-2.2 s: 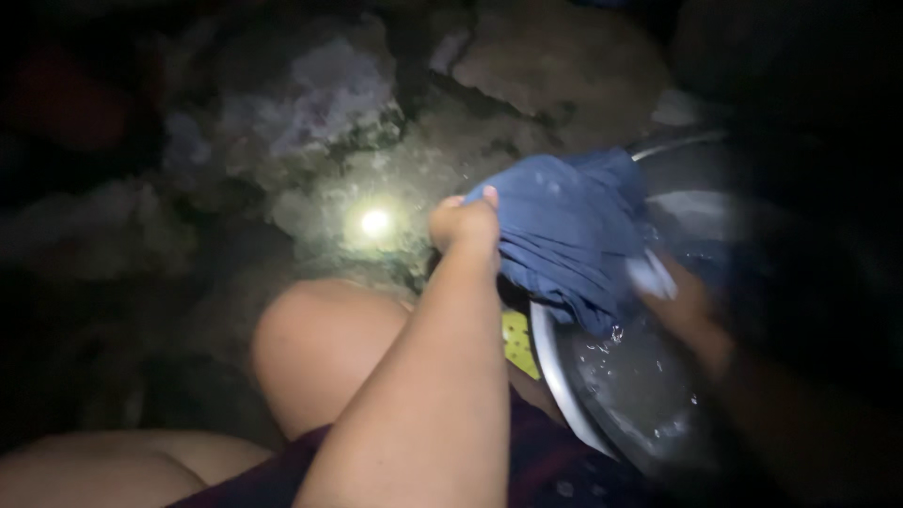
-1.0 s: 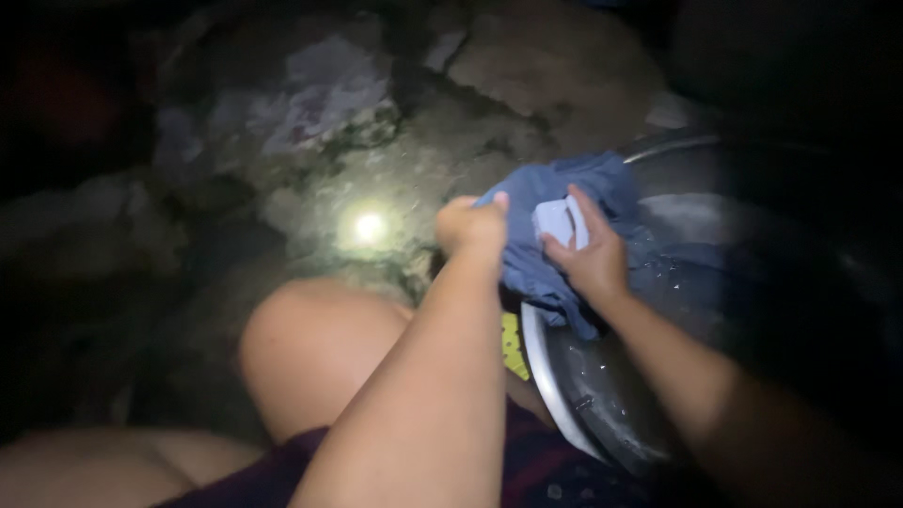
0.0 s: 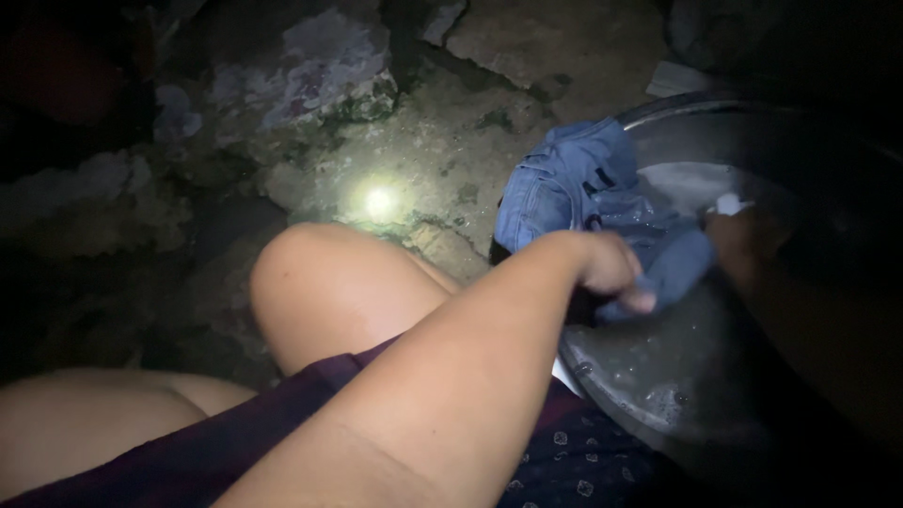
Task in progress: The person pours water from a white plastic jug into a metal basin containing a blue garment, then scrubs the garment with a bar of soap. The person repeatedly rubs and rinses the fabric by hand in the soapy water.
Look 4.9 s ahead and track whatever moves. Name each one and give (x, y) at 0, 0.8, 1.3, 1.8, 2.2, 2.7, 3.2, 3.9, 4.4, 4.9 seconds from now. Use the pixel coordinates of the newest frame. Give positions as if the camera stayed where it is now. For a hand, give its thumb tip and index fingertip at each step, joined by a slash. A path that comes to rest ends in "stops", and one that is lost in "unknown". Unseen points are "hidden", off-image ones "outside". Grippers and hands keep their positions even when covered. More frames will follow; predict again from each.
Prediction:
blue denim garment: (586, 212) (688, 248) (612, 249) (611, 250) (599, 234) (599, 258) (613, 238) (597, 250) (603, 223) (547, 221)
white scrub brush: (729, 206) (818, 76) (736, 147) (683, 226) (756, 192) (792, 275) (795, 304) (651, 237) (534, 182) (584, 160)
left hand: (645, 311)/(634, 292) (682, 176)/(646, 111) (502, 183)/(486, 181) (605, 233)/(586, 162) (490, 148)/(490, 139) (546, 210)/(504, 194) (493, 120)/(483, 129) (507, 161)/(481, 175) (503, 162)/(482, 172) (497, 163)/(476, 171)
right hand: (689, 241)/(698, 226) (809, 86)/(790, 103) (709, 140)/(714, 115) (655, 261)/(664, 240) (693, 230)/(713, 212) (736, 281)/(735, 272) (773, 253)/(770, 281) (772, 315)/(796, 295) (523, 209)/(556, 140) (564, 183)/(598, 119)

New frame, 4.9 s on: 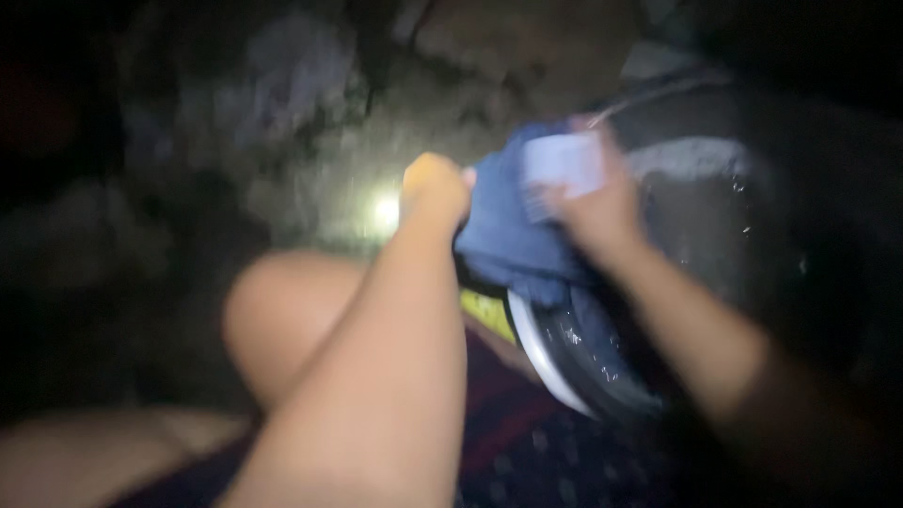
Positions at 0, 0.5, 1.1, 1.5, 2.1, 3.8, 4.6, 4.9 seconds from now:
blue denim garment: (529, 233) (544, 239) (547, 235) (543, 211) (539, 241) (629, 176) (631, 261) (616, 257)
white scrub brush: (560, 169) (619, 221) (609, 261) (536, 213) (538, 194) (560, 167) (669, 333) (752, 204)
left hand: (472, 178)/(453, 188) (466, 198)/(452, 202) (471, 193)/(454, 196) (471, 188)/(460, 194) (482, 201)/(466, 205) (439, 103)/(460, 142) (551, 213)/(526, 134) (549, 210)/(521, 191)
right hand: (542, 195)/(570, 127) (606, 222)/(623, 171) (601, 271)/(614, 220) (530, 241)/(543, 182) (509, 202)/(523, 138) (564, 225)/(544, 196) (643, 390)/(637, 362) (715, 218)/(711, 232)

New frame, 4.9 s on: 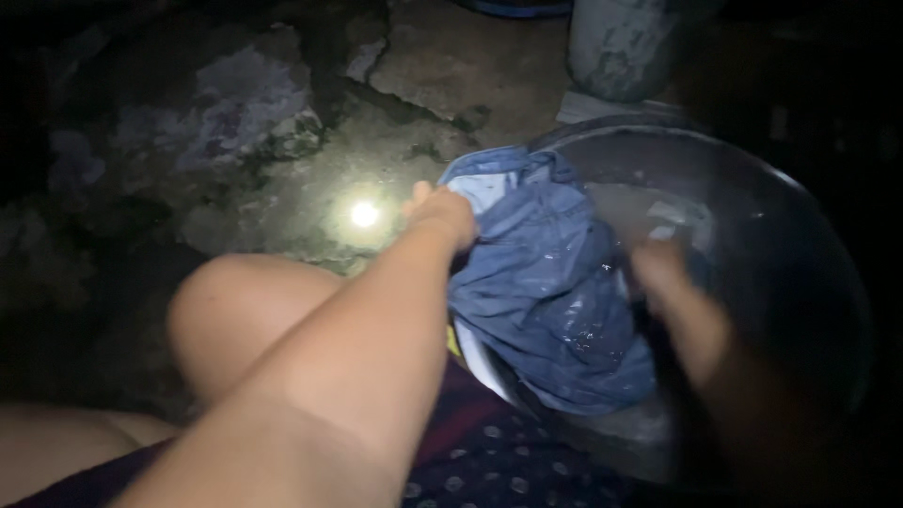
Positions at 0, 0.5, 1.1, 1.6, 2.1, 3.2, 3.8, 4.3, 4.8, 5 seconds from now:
blue denim garment: (547, 279) (531, 293) (535, 285) (534, 284) (532, 292) (540, 286) (502, 285) (500, 285) (510, 284) (517, 289)
white scrub brush: (663, 234) (595, 215) (613, 229) (630, 266) (617, 282) (629, 220) (511, 228) (533, 249) (551, 268) (571, 258)
left hand: (487, 235)/(464, 219) (460, 297)/(444, 274) (433, 225)/(410, 209) (433, 222)/(421, 218) (423, 221)/(413, 226) (436, 222)/(424, 222) (423, 228)/(408, 234) (409, 218)/(392, 230) (404, 216)/(402, 228) (413, 222)/(416, 229)
right hand: (635, 246)/(633, 258) (538, 240)/(571, 225) (600, 232)/(613, 206) (626, 280)/(625, 237) (615, 299)/(610, 293) (611, 240)/(624, 222) (502, 238)/(512, 212) (528, 261)/(535, 236) (549, 272)/(558, 256) (574, 256)/(583, 247)

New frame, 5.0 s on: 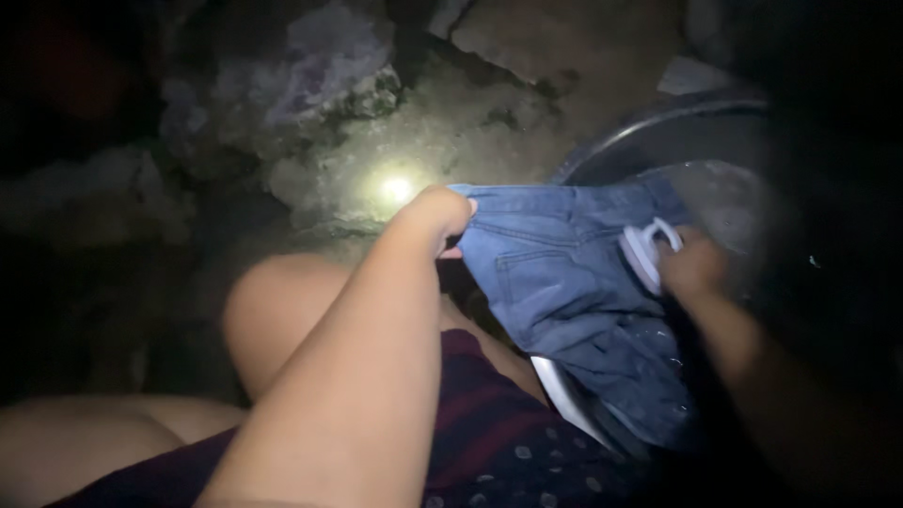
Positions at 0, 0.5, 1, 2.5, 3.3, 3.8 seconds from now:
blue denim garment: (586, 289) (580, 308) (564, 297) (615, 262) (601, 281) (614, 291)
white scrub brush: (650, 254) (558, 217) (552, 201) (624, 320) (683, 271) (715, 242)
left hand: (478, 210)/(480, 216) (485, 253)/(471, 259) (482, 218)/(466, 214) (492, 182)/(483, 182) (479, 182)/(467, 181) (533, 221)/(532, 212)
right hand: (654, 253)/(665, 243) (548, 242)/(590, 181) (548, 226)/(586, 177) (598, 329)/(601, 277) (688, 262)/(698, 237) (657, 276)/(682, 272)

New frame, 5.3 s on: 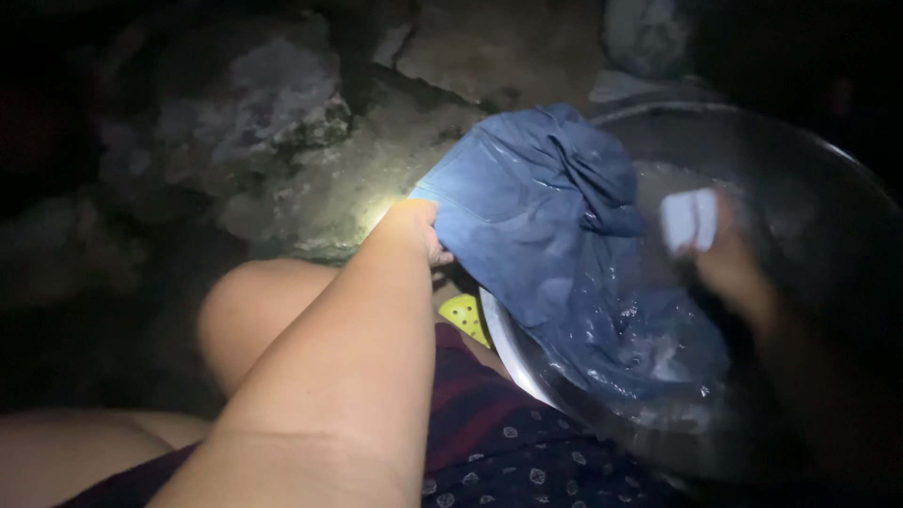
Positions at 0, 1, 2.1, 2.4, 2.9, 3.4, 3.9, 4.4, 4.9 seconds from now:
blue denim garment: (557, 240) (542, 229) (545, 220) (560, 219) (534, 239) (549, 249) (566, 227) (505, 226) (546, 242)
white scrub brush: (690, 220) (596, 276) (584, 321) (478, 151) (561, 227) (623, 313) (700, 275) (568, 101) (635, 167)
left hand: (443, 205)/(453, 206) (441, 194)/(440, 195) (447, 194)/(442, 193) (449, 197)/(444, 195) (437, 201)/(431, 197) (442, 172)/(435, 174) (470, 153)/(476, 148) (459, 158)/(475, 219) (460, 180)/(449, 198)
right hand: (682, 248)/(705, 205) (570, 276)/(603, 233) (575, 336)/(584, 286) (480, 187)/(502, 124) (547, 236)/(572, 186) (606, 314)/(613, 273) (670, 310)/(668, 322) (534, 146)/(533, 152) (585, 202)/(605, 182)

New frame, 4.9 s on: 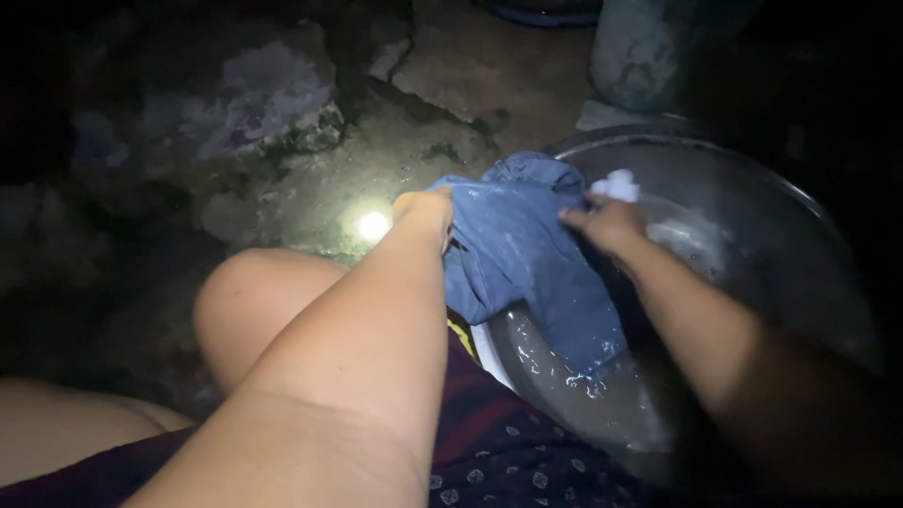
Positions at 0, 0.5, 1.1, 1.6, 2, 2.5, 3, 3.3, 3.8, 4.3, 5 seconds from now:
blue denim garment: (529, 254) (510, 224) (530, 216) (525, 229) (521, 229) (503, 238) (494, 228) (515, 219) (495, 211) (517, 230) (544, 224)
white scrub brush: (615, 188) (588, 201) (586, 107) (667, 226) (704, 257) (507, 146) (517, 168) (582, 280) (535, 247) (642, 276) (596, 65)
left hand: (449, 188)/(436, 205) (424, 146)/(416, 170) (424, 149)/(433, 160) (435, 182)/(436, 196) (435, 183)/(445, 188) (437, 164)/(442, 175) (421, 163)/(431, 172) (419, 148)/(431, 158) (403, 148)/(421, 156) (429, 189)/(432, 185) (552, 169)/(537, 149)
right hand: (567, 218)/(586, 201) (578, 241)/(580, 239) (559, 139)/(572, 141) (635, 231)/(643, 221) (684, 295)/(699, 273) (506, 169)/(536, 125) (508, 203)/(538, 168) (553, 276)/(566, 239) (535, 273)/(547, 238) (589, 293)/(605, 279) (578, 133)/(579, 114)

